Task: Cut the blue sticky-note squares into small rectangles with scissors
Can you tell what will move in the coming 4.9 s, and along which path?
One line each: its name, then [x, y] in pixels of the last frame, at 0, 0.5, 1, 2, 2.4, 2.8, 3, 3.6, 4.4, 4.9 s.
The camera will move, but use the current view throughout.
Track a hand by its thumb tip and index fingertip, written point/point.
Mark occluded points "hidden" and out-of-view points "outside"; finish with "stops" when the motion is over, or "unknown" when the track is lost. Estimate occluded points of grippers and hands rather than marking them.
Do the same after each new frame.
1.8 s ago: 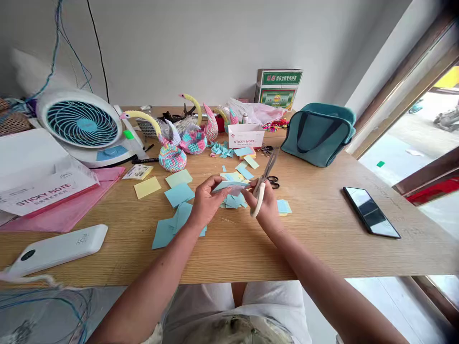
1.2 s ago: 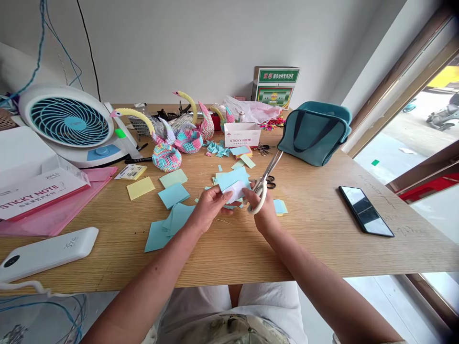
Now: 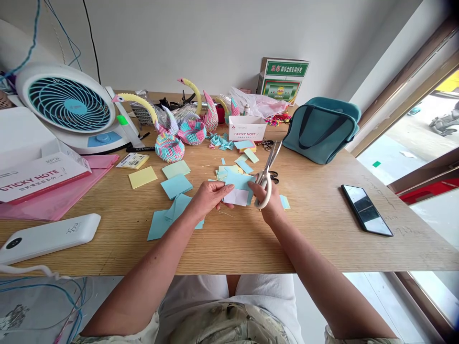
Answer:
white-handled scissors: [266, 173] [264, 173] [260, 174] [263, 175] [267, 175] [270, 174] [268, 174] [269, 174] [268, 173] [255, 179]
blue sticky-note sheets: [240, 183] [232, 176] [228, 175] [240, 173] [244, 171] [238, 172] [238, 175] [239, 175] [237, 174] [236, 172]
small white paper template: [236, 197] [233, 190] [231, 188] [234, 184] [236, 179] [233, 186] [234, 187] [235, 188] [233, 186] [232, 184]
left hand: [238, 187]/[232, 199] [232, 179]/[223, 192] [231, 178]/[221, 192] [230, 180]/[218, 175] [238, 184]/[241, 178] [232, 183]/[236, 178] [233, 185]/[239, 177] [236, 185]/[241, 179] [233, 181]/[237, 179] [229, 179]/[233, 176]
right hand: [249, 183]/[256, 186] [246, 183]/[251, 185] [241, 185]/[247, 186] [244, 184]/[251, 189] [246, 184]/[253, 189] [250, 181]/[255, 181] [247, 184]/[253, 183] [249, 183]/[256, 182] [247, 181]/[253, 182] [234, 189]/[241, 193]

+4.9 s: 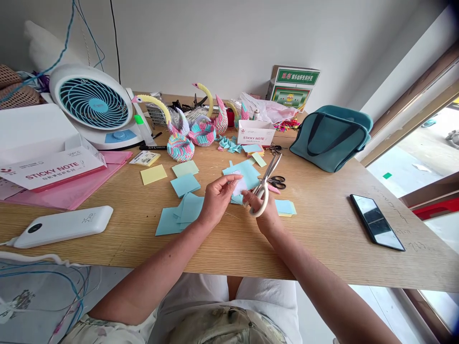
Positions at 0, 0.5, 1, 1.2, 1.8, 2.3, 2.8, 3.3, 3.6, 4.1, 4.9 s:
right hand: [243, 191]/[248, 196] [247, 189]/[254, 195] [246, 190]/[254, 195] [246, 190]/[254, 197] [248, 190]/[256, 195] [248, 189]/[256, 195] [247, 190]/[257, 195] [248, 188]/[254, 192] [252, 186]/[255, 191] [247, 189]/[255, 195] [246, 190]/[253, 196]

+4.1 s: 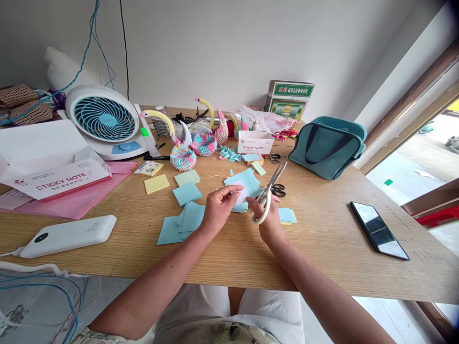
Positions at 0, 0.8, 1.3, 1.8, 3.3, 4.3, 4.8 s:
white-handled scissors: [267, 191] [267, 191] [255, 194] [239, 206] stops
blue sticky-note sheets: [247, 181] [247, 182] [227, 168] [226, 170] [234, 175] stops
small white paper template: [241, 193] [239, 193] [220, 179] [219, 179] [225, 184] stops
left hand: [240, 193]/[243, 189] [242, 194]/[245, 191] [224, 182]/[224, 174] [225, 183]/[224, 171] [231, 189]/[231, 174] [231, 189]/[231, 174] [230, 188]/[228, 175]
right hand: [247, 198]/[255, 203] [246, 198]/[253, 204] [245, 199]/[245, 207] [234, 211]/[236, 220] [232, 209]/[241, 220] [232, 207]/[244, 221] [231, 211]/[244, 222]

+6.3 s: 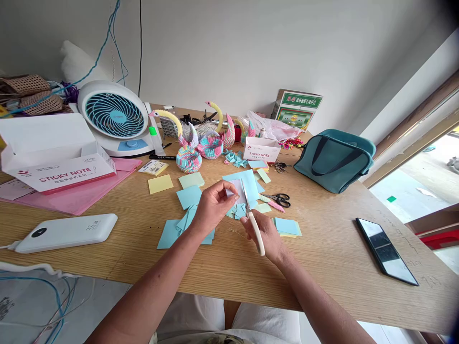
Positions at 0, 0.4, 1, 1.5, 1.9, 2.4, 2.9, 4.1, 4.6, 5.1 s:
small white paper template: [235, 190] [235, 191] [233, 191] [233, 191] [233, 190] [233, 191] [234, 194] [237, 198] stops
left hand: [239, 197]/[236, 195] [238, 197]/[240, 196] [237, 197]/[239, 194] [236, 197]/[238, 195] [236, 197]/[238, 195] [237, 196]/[238, 193] [237, 198]/[239, 193] [240, 201]/[242, 192] [241, 200]/[244, 190] [242, 201]/[247, 191]

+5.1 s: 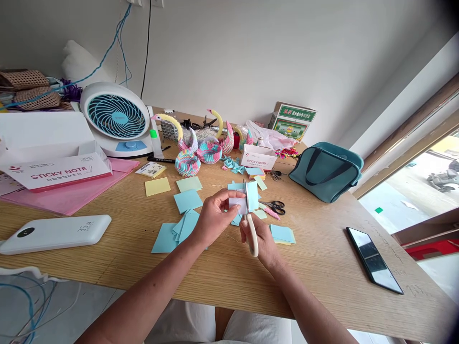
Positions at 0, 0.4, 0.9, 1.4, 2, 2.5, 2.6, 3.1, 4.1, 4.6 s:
white-handled scissors: [249, 215] [250, 215] [250, 216] [248, 215] [267, 205] [273, 206] [274, 206] [270, 208] [256, 209] [253, 223]
blue sticky-note sheets: [241, 191] [241, 191] [240, 190] [235, 187] [245, 201] [250, 201] [252, 201] [251, 205] [237, 192] [232, 197]
small white paper template: [237, 205] [238, 205] [239, 205] [237, 203] [244, 211] [248, 210] [249, 209] [246, 215] [231, 204] [226, 207]
left hand: [241, 207]/[245, 197] [241, 207]/[246, 197] [242, 207]/[246, 197] [242, 205]/[243, 195] [248, 219]/[253, 201] [253, 219]/[247, 195] [253, 214]/[249, 204] [253, 209]/[251, 211] [238, 199]/[235, 200] [234, 202]/[232, 203]
right hand: [241, 218]/[246, 234] [242, 220]/[247, 235] [242, 220]/[246, 236] [242, 220]/[245, 234] [257, 209]/[259, 219] [253, 213]/[261, 213] [254, 213]/[263, 212] [251, 214]/[260, 214] [250, 220]/[251, 228] [254, 233]/[252, 241]

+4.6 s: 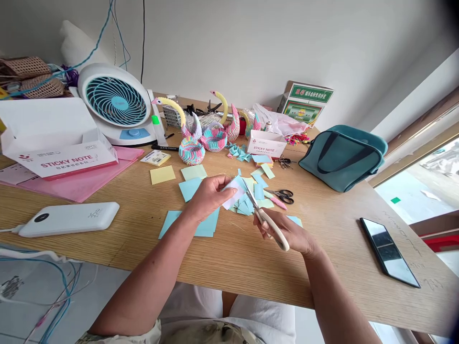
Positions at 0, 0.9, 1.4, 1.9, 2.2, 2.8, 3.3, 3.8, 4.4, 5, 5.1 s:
small white paper template: [231, 196] [232, 200] [232, 199] [230, 199] [230, 199] [231, 202] [231, 203] [231, 203] [231, 203] [233, 208] [232, 207]
left hand: [239, 191]/[237, 191] [240, 196]/[238, 196] [239, 197]/[238, 196] [237, 196]/[237, 196] [237, 196]/[236, 195] [240, 199]/[237, 200] [240, 200]/[237, 201] [240, 199]/[237, 199] [240, 200]/[235, 200] [243, 204]/[239, 203] [243, 203]/[238, 203]
right hand: [260, 223]/[258, 230] [258, 224]/[261, 233] [255, 223]/[262, 231] [252, 225]/[262, 232] stops

